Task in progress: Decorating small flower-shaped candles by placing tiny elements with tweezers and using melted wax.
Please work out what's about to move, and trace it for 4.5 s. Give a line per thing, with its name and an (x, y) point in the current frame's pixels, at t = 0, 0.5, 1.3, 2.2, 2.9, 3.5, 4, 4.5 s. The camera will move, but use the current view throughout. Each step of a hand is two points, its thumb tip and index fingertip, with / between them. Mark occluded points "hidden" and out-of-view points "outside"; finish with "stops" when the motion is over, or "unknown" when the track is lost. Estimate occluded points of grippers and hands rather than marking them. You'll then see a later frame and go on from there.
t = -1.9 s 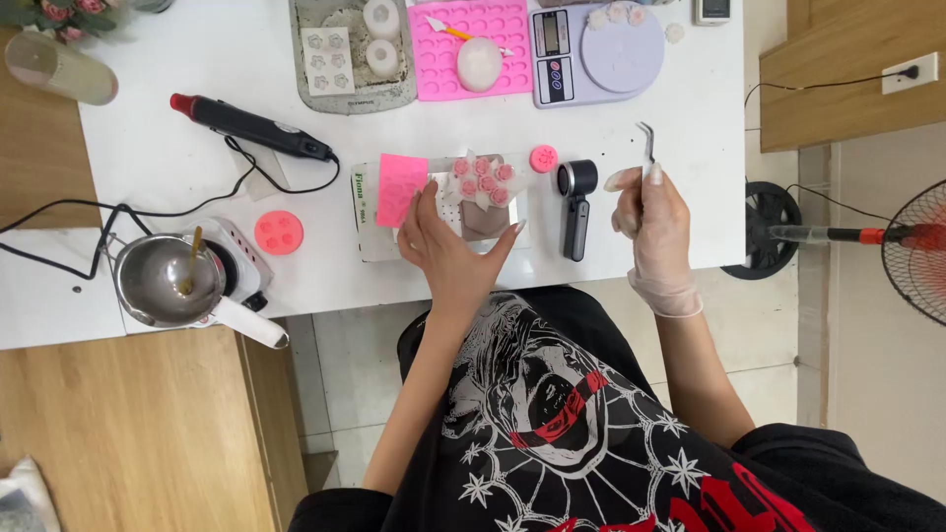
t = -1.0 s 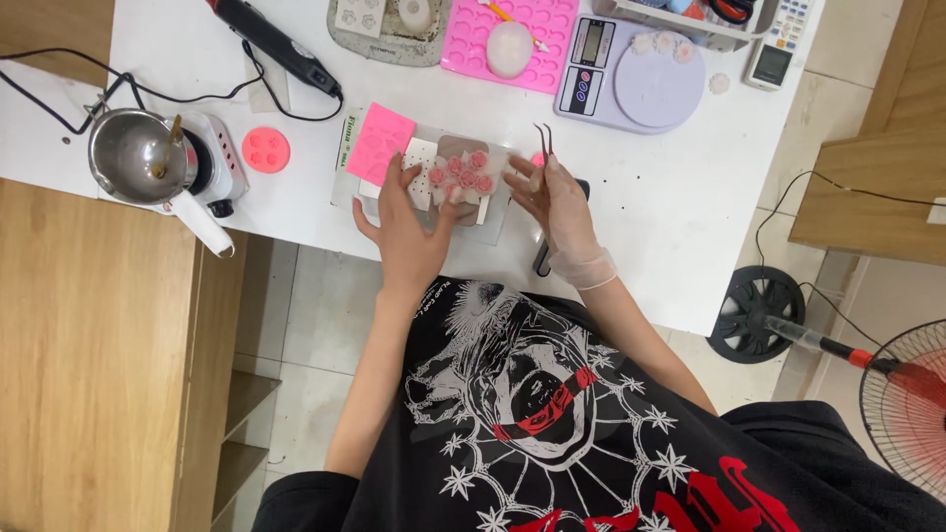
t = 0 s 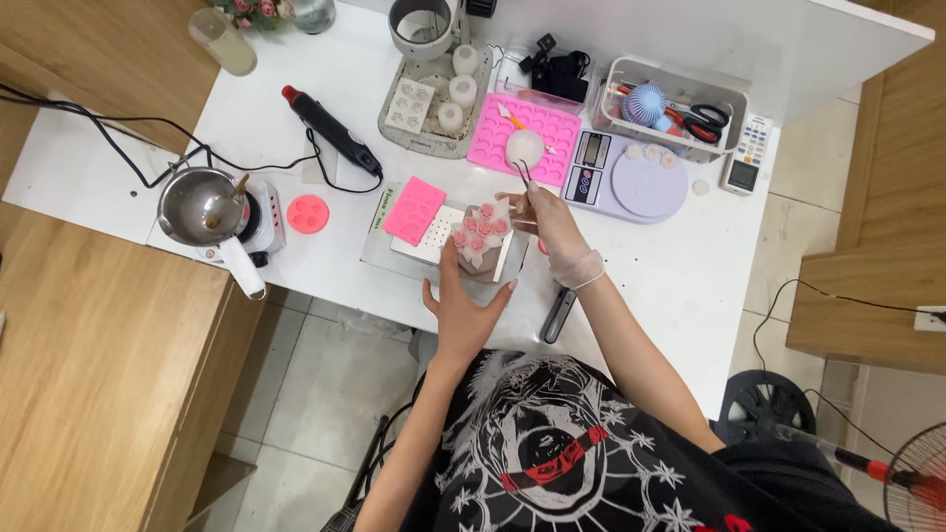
curved metal tweezers: (526, 177) (532, 173) (510, 192) (609, 219) (410, 205) (516, 182) (622, 201) (624, 199)
steel melting pot with white handle: (203, 208) (203, 208) (203, 208) (203, 208) (274, 212) (412, 182) (487, 185) (504, 174)
small gold spoon: (229, 198) (229, 198) (229, 198) (229, 198) (229, 198) (465, 186) (548, 188) (554, 191)
candle topped with pink roses: (482, 236) (491, 232) (492, 240) (537, 239) stops
left hand: (515, 281)/(448, 233) (518, 283)/(455, 237) (514, 283)/(448, 244) (338, 271)/(279, 271) (318, 253)/(337, 259) (445, 258)/(461, 282) (507, 270)/(517, 292) (522, 264)/(531, 287)
right hand: (537, 182)/(513, 203) (542, 179)/(533, 209) (520, 202)/(512, 213) (606, 223)/(594, 226) (385, 212)/(382, 212) (478, 184)/(475, 166) (606, 180)/(578, 191) (605, 177)/(584, 193)

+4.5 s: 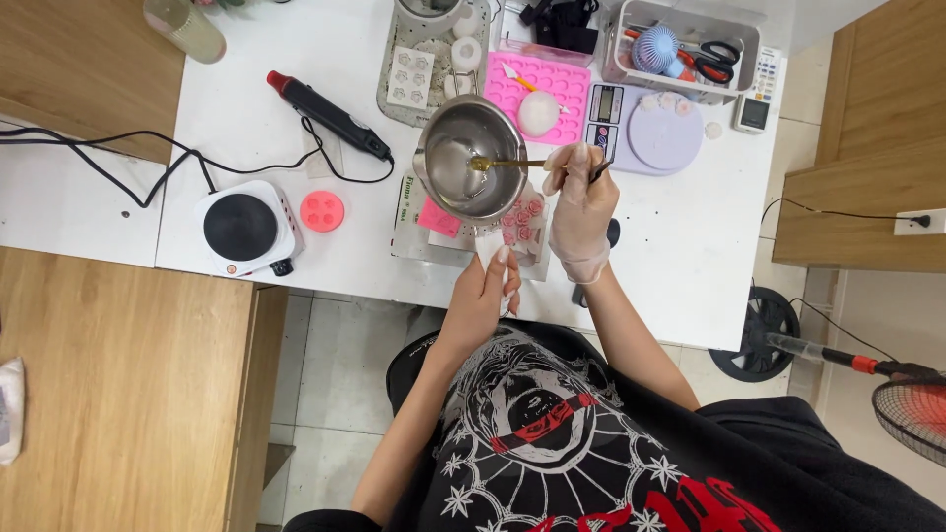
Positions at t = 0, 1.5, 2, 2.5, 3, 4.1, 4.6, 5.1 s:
curved metal tweezers: (600, 170) (648, 199) (629, 211) (652, 193) hidden hidden (674, 147) (679, 160)
steel melting pot with white handle: (471, 158) (436, 168) (439, 169) (445, 167) (349, 189) (225, 231) stops
small gold spoon: (525, 163) (578, 182) (570, 184) (553, 170) (362, 192) stops
left hand: (503, 250)/(515, 270) (466, 249)/(479, 267) (469, 249)/(481, 268) (474, 249)/(484, 270) (392, 256)/(410, 270) (226, 313)/(212, 324) (272, 323)/(246, 323) (305, 304)/(278, 303)
right hand: (579, 150)/(558, 167) (633, 179)/(612, 195) (612, 185)/(599, 200) (635, 172)/(606, 185) (481, 195)/(474, 173) (700, 185)/(699, 197) (652, 149)/(669, 150) (656, 156)/(669, 161)

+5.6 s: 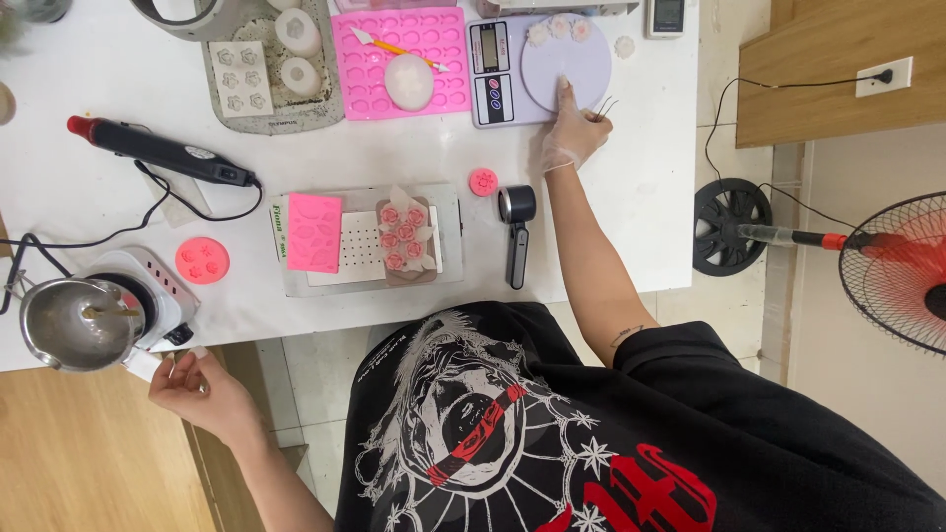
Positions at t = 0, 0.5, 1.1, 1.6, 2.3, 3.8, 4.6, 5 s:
curved metal tweezers: (603, 111) (595, 111) (567, 103) (435, 161) (412, 175) (412, 178) (451, 232) (446, 234)
candle topped with pink roses: (406, 236) (406, 236) (406, 236) (406, 236) (399, 223) (398, 225) (408, 214) (408, 214)
left hand: (201, 356)/(170, 360) (205, 339)/(167, 343) (217, 327)/(174, 323) (360, 272)/(326, 244) (416, 264)/(351, 220) (412, 264)/(352, 222) (408, 258)/(348, 218) (403, 257)/(345, 216)
right hand: (563, 77)/(586, 109) (573, 95)/(574, 114) (554, 108)/(557, 110) (422, 180)/(417, 172) (404, 193)/(400, 181) (403, 196)/(403, 180) (429, 258)/(424, 233) (419, 259)/(424, 240)

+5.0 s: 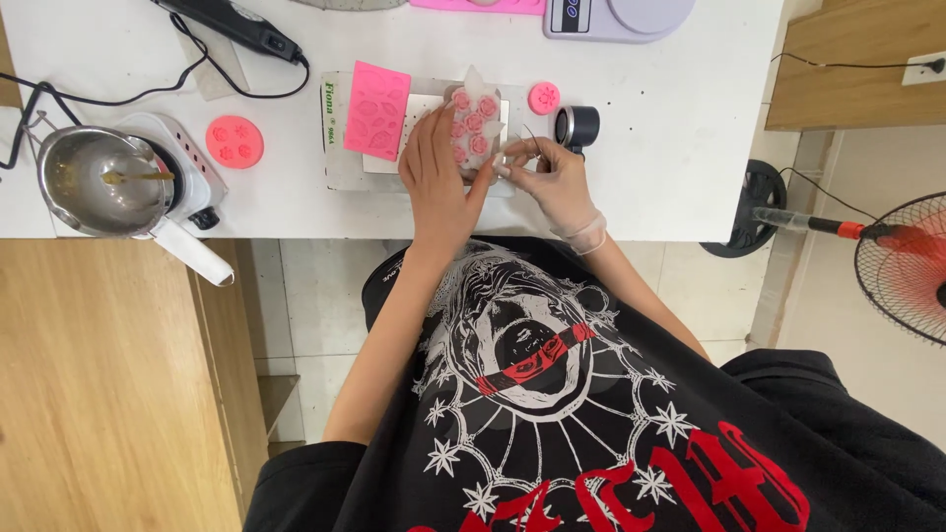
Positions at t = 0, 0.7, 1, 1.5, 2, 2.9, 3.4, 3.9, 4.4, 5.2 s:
curved metal tweezers: (534, 149) (549, 148) (591, 125) (609, 89) (575, 109) (582, 102) (624, 75) (670, 93) (689, 88) (644, 135)
steel melting pot with white handle: (103, 182) (103, 182) (103, 182) (135, 188) (156, 179) (449, 34) (522, 24) (538, 36) (515, 36) (448, 47)
small gold spoon: (139, 177) (139, 177) (139, 177) (139, 177) (139, 177) (139, 177) (540, 41) (589, 78) (601, 88) (575, 140)
small white wax leaf: (501, 170) (514, 165) (564, 132) (572, 102) (547, 115) hidden hidden hidden hidden hidden
left hand: (492, 164)/(446, 107) (437, 177)/(404, 145) (267, 220)/(219, 218) (225, 247)/(240, 243) (212, 241)/(235, 242) (465, 176)/(491, 188) (504, 167)/(518, 185) (510, 177)/(518, 190) (494, 172)/(504, 187) (439, 170)/(448, 187)
right hand: (501, 173)/(507, 155) (515, 167)/(522, 160) (566, 132)/(561, 143) (571, 101)/(576, 99) (546, 128)/(551, 113) (514, 147)/(557, 46) (595, 75)/(568, 65) (650, 87)/(616, 112) (675, 86)/(635, 121) (631, 134)/(604, 161)

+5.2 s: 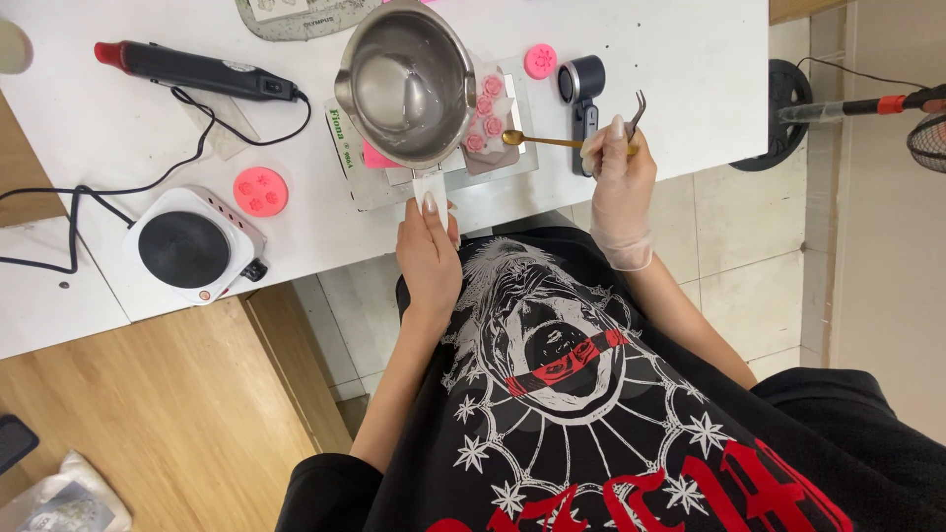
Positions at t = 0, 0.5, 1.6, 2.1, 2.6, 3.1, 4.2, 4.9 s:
curved metal tweezers: (634, 120) (601, 116) (594, 112) (632, 97) (584, 101) (555, 103) (552, 113) (542, 113)
steel melting pot with white handle: (406, 86) (409, 87) (407, 89) (400, 90) (292, 140) (132, 281) stops
small gold spoon: (560, 142) (549, 139) (546, 140) (557, 120) (161, 266) stops
small white wax leaf: hidden hidden hidden hidden hidden (524, 117) (517, 138) (504, 141)
left hand: (429, 203)/(443, 214) (431, 203)/(447, 210) (432, 204)/(449, 212) (431, 203)/(450, 211) (357, 238)/(391, 235) (213, 316)/(234, 304) (118, 392)/(105, 409) (476, 163)/(439, 107)
right hand: (619, 123)/(597, 154) (585, 118)/(573, 148) (578, 113)/(570, 143) (604, 105)/(587, 129) (490, 150)/(488, 114) (521, 120)/(529, 115) (524, 135)/(523, 122) (510, 138)/(514, 127)

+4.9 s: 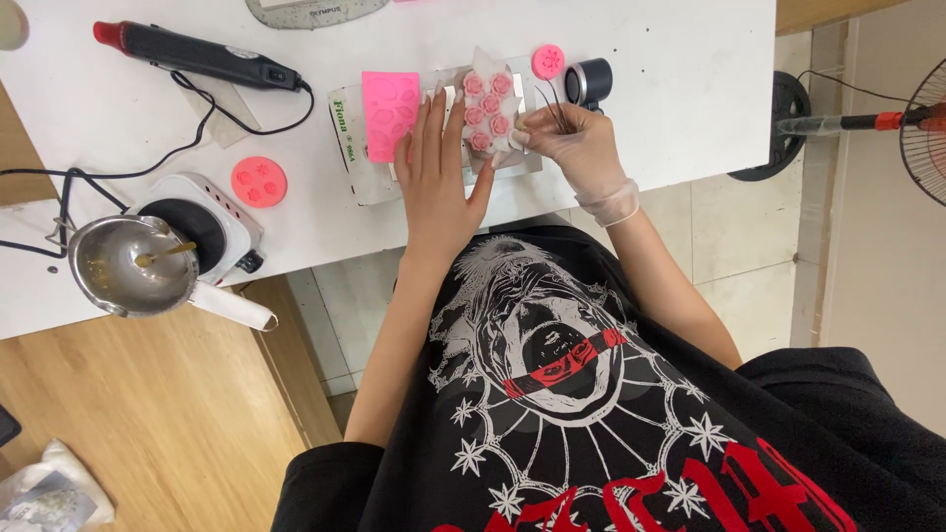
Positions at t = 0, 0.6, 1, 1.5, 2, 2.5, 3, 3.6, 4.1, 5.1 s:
curved metal tweezers: (557, 111) (553, 106) (555, 108) (553, 107) (554, 107) (567, 93) (570, 125) (574, 108) (550, 127) (548, 129)
left hand: (490, 158)/(456, 100) (489, 156)/(457, 108) (490, 157)/(458, 107) (492, 155)/(458, 106) (491, 153)/(457, 105) (499, 143)/(441, 87) (526, 164)/(443, 101) (536, 157)/(458, 107) (537, 161)/(461, 108) (540, 162)/(467, 109)
right hand: (523, 135)/(528, 124) (521, 136)/(528, 123) (519, 135)/(526, 124) (517, 136)/(525, 123) (517, 137)/(524, 123) (568, 101)/(538, 119) (553, 127)/(544, 133) (567, 110)/(557, 102) (545, 136)/(542, 122) (551, 133)/(554, 124)

